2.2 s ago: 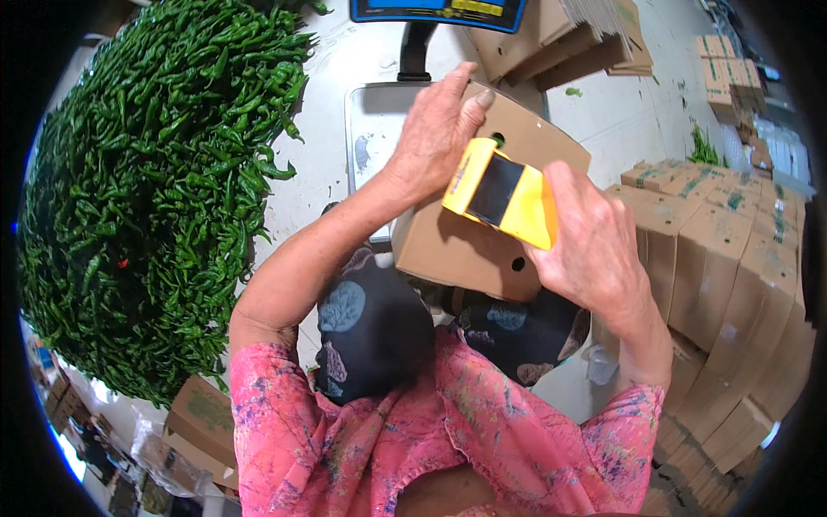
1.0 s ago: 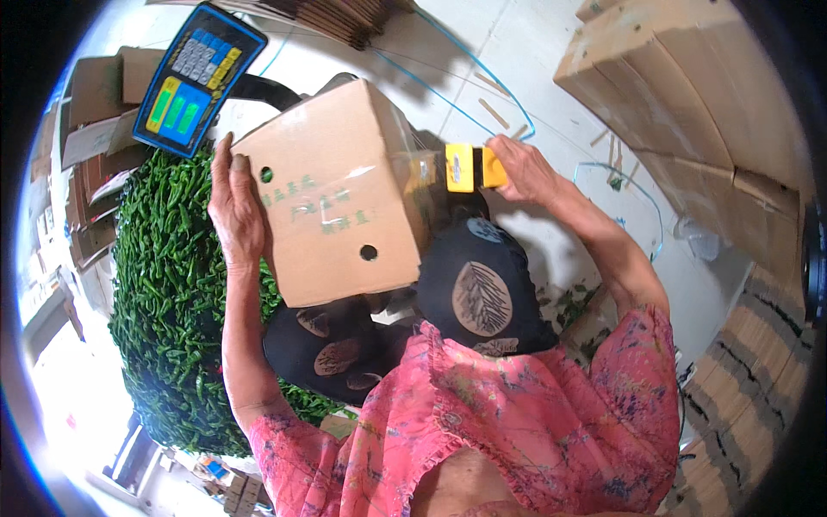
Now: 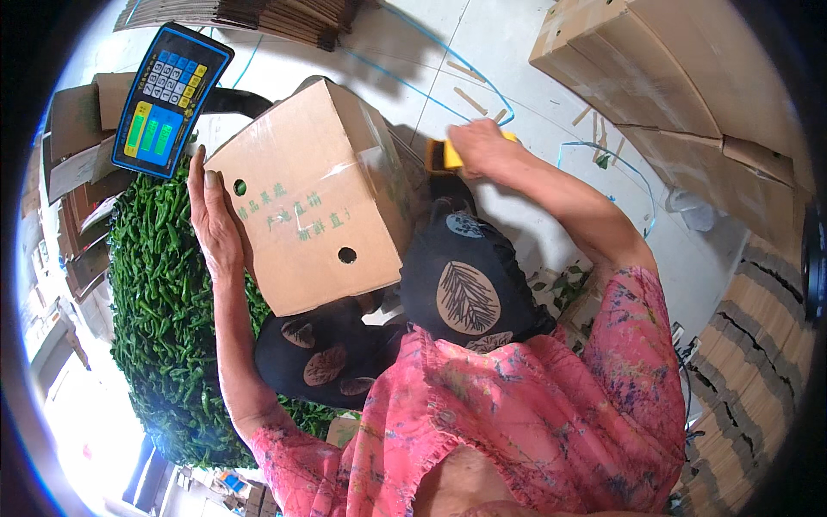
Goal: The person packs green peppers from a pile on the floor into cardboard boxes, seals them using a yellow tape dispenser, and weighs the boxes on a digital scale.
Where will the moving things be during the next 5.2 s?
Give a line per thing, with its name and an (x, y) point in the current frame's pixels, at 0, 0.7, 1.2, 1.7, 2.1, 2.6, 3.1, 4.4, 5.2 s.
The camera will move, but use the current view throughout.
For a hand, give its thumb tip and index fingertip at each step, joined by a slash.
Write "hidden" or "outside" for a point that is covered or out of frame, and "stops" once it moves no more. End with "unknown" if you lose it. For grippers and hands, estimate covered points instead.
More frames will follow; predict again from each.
filled cardboard box with green print: (310, 196) (321, 190) (352, 176) (418, 126) (445, 120) (456, 17) outside outside outside
yellow tape dispenser: (459, 154) hidden hidden (534, 208) (534, 208) (534, 208) (534, 208) hidden hidden
empty folding cardboard box with green print: hidden hidden hidden hidden hidden hidden hidden outside (418, 4)
left hand: (209, 171)/(204, 149) (204, 175)/(242, 144) (261, 143)/(293, 124) (293, 125)/(294, 118) (340, 111)/(350, 114) (381, 43)/(362, 38) (434, 7)/outside outside (323, 244)/(326, 210)
right hand: (465, 170)/(463, 150) (373, 91)/(339, 107) (390, 93)/(373, 82) (498, 65)/(465, 78) (560, 134)/(535, 128) (530, 76)/(520, 76) (538, 36)/(539, 38) outside (489, 29)/(502, 17)

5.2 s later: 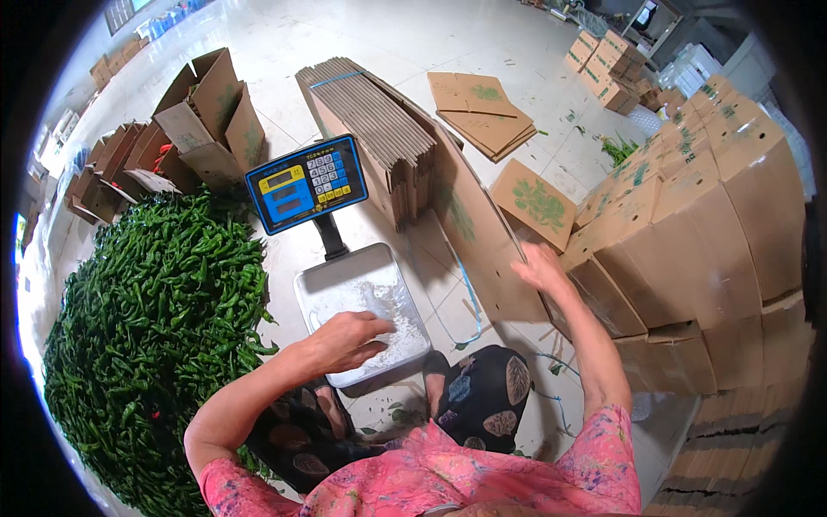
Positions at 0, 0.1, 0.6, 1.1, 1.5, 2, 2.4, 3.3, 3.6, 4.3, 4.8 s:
empty folding cardboard box with green print: (481, 233) (498, 264) (422, 310) (356, 361) (356, 352) (350, 334) (372, 337) (367, 336) (381, 322) (382, 322) (371, 327)
left hand: (386, 346)/(397, 327) (374, 359)/(384, 339) (273, 260)/(281, 241) (276, 253)/(264, 228) (256, 280)/(248, 243) (233, 296)/(228, 293) (310, 360)/(283, 363) (325, 332)/(315, 348) (261, 331)/(267, 293) (270, 273)/(274, 254) (300, 278)/(298, 263)
right hand: (513, 261)/(521, 255) (540, 296)/(550, 292) (552, 395)/(561, 375) (394, 398)/(399, 355) (417, 353)/(432, 349) (387, 264)/(404, 262) (348, 260)/(358, 252) (369, 321)/(351, 295) (360, 336)/(329, 309) (402, 346)/(405, 283) (423, 271)/(436, 246)

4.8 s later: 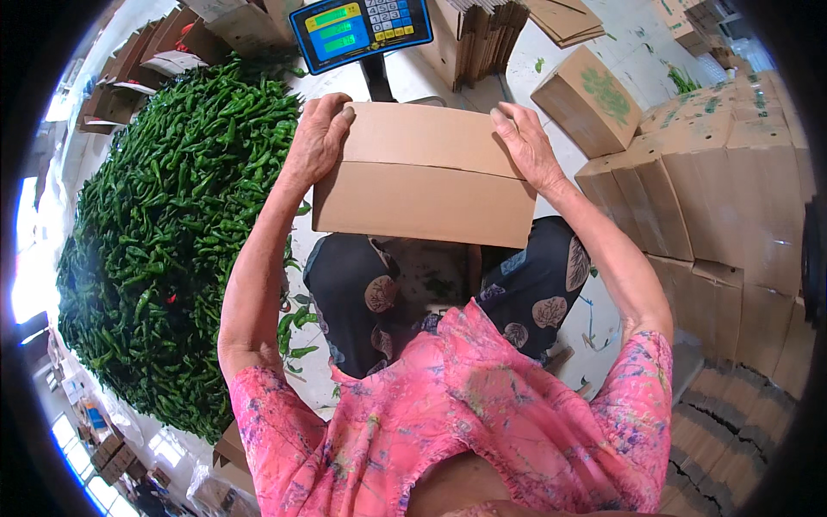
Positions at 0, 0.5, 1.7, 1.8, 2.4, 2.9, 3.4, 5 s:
yellow tape dispenser: hidden hidden hidden hidden hidden (540, 283) (532, 265) (428, 134)
empty folding cardboard box with green print: (424, 172) (417, 165) (450, 163) (450, 163) (443, 159) (428, 176) (422, 177) (376, 177)
left hand: (344, 113)/(342, 99) (349, 110)/(328, 100) (339, 104)/(328, 101) (339, 103)/(329, 100) (335, 93)/(346, 95) (337, 98)/(335, 93) (330, 98)/(331, 94) (284, 111)/(303, 103)
right hand: (493, 114)/(504, 97) (461, 125)/(480, 104) (526, 165)/(530, 178) (510, 171)/(528, 176) (474, 137)/(513, 98) (553, 253)/(554, 238) (540, 284)/(543, 271) (441, 171)/(458, 116)

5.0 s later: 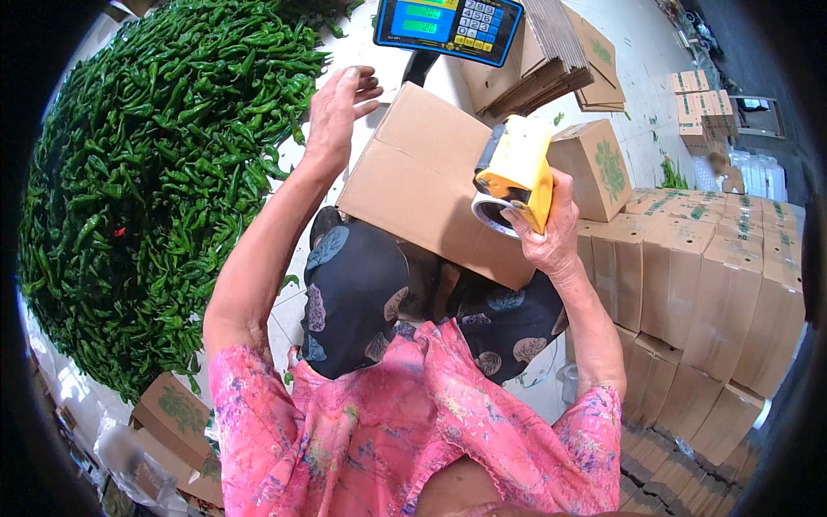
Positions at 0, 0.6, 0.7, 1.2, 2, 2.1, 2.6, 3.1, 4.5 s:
yellow tape dispenser: (514, 174) (514, 179) (519, 179) (466, 152) (530, 163) (524, 166) (473, 165) (460, 160) (448, 159)
empty folding cardboard box with green print: (433, 181) (433, 181) (433, 181) (433, 181) (433, 181) (433, 181) (433, 181) (404, 177) (412, 168)
left hand: (359, 70)/(376, 72) (476, 142)/(475, 160) (470, 140)/(471, 160) (426, 123)/(423, 132) (424, 115)/(420, 124) (420, 111)/(418, 121) (308, 108)/(308, 117) (359, 138)/(354, 147) (403, 66)/(407, 66)
right hand: (503, 209)/(539, 167) (498, 220)/(539, 172) (499, 221)/(541, 172) (477, 193)/(506, 147) (520, 200)/(552, 161) (515, 201)/(545, 161) (481, 201)/(511, 153) (469, 198)/(500, 144) (472, 195)/(488, 142)

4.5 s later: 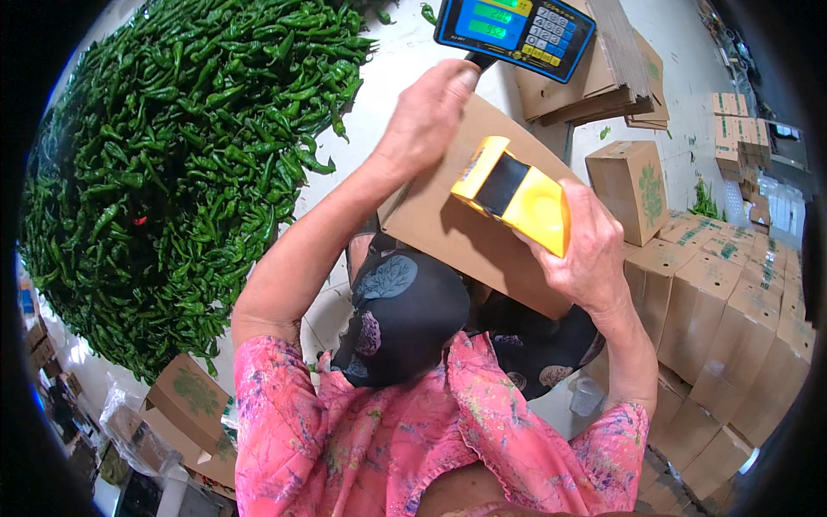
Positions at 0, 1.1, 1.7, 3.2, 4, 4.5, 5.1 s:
yellow tape dispenser: (512, 194) (603, 285) (560, 269) (560, 262) stops
empty folding cardboard box with green print: (478, 207) (549, 240) (555, 238) (569, 234) (551, 268) (511, 221) (491, 211)
left hand: (469, 77)/(469, 74) (475, 107)/(460, 81) (480, 104)/(467, 82) (475, 94)/(455, 76) (486, 103)/(453, 84) (471, 148)/(445, 129) (443, 162)/(428, 138)
right hand: (530, 233)/(557, 183) (595, 301)/(619, 276) (554, 284)/(570, 267) (571, 205)/(570, 184) (555, 306)/(566, 283) (561, 206)/(561, 199) (532, 184)/(513, 187)

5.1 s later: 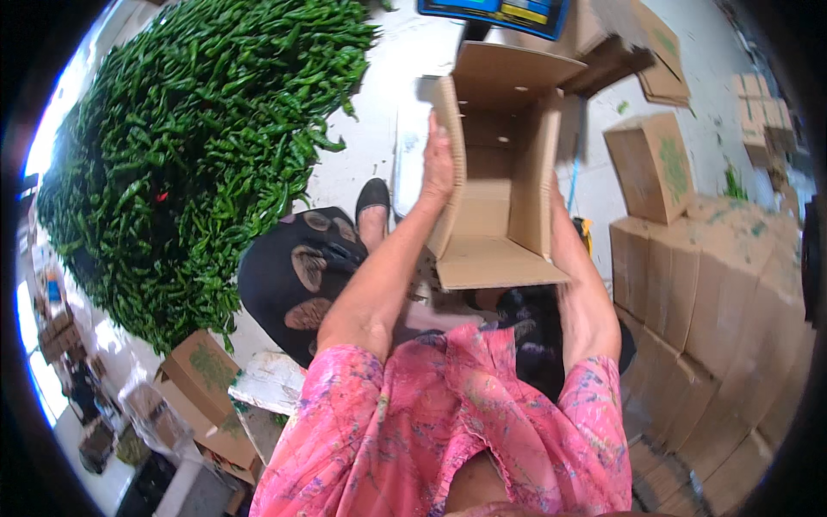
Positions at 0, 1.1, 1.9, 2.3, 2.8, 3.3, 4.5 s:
empty folding cardboard box with green print: (498, 174) (531, 149) stops
handful of green peppers: hidden hidden (137, 207) (105, 222) (114, 177) (108, 180) (261, 207)
left hand: (447, 126)/(432, 106) (349, 270)/(344, 246) (154, 207)/(141, 205) (132, 206)/(104, 199) (134, 167)/(114, 160) (122, 158)/(99, 154) (278, 220)/(269, 200)
right hand: (543, 151)/(527, 157) (458, 324)/(445, 314) (436, 290)/(429, 283) (384, 268)/(388, 262) (357, 193)/(363, 191) (316, 151)/(329, 142) (311, 184)/(320, 179)

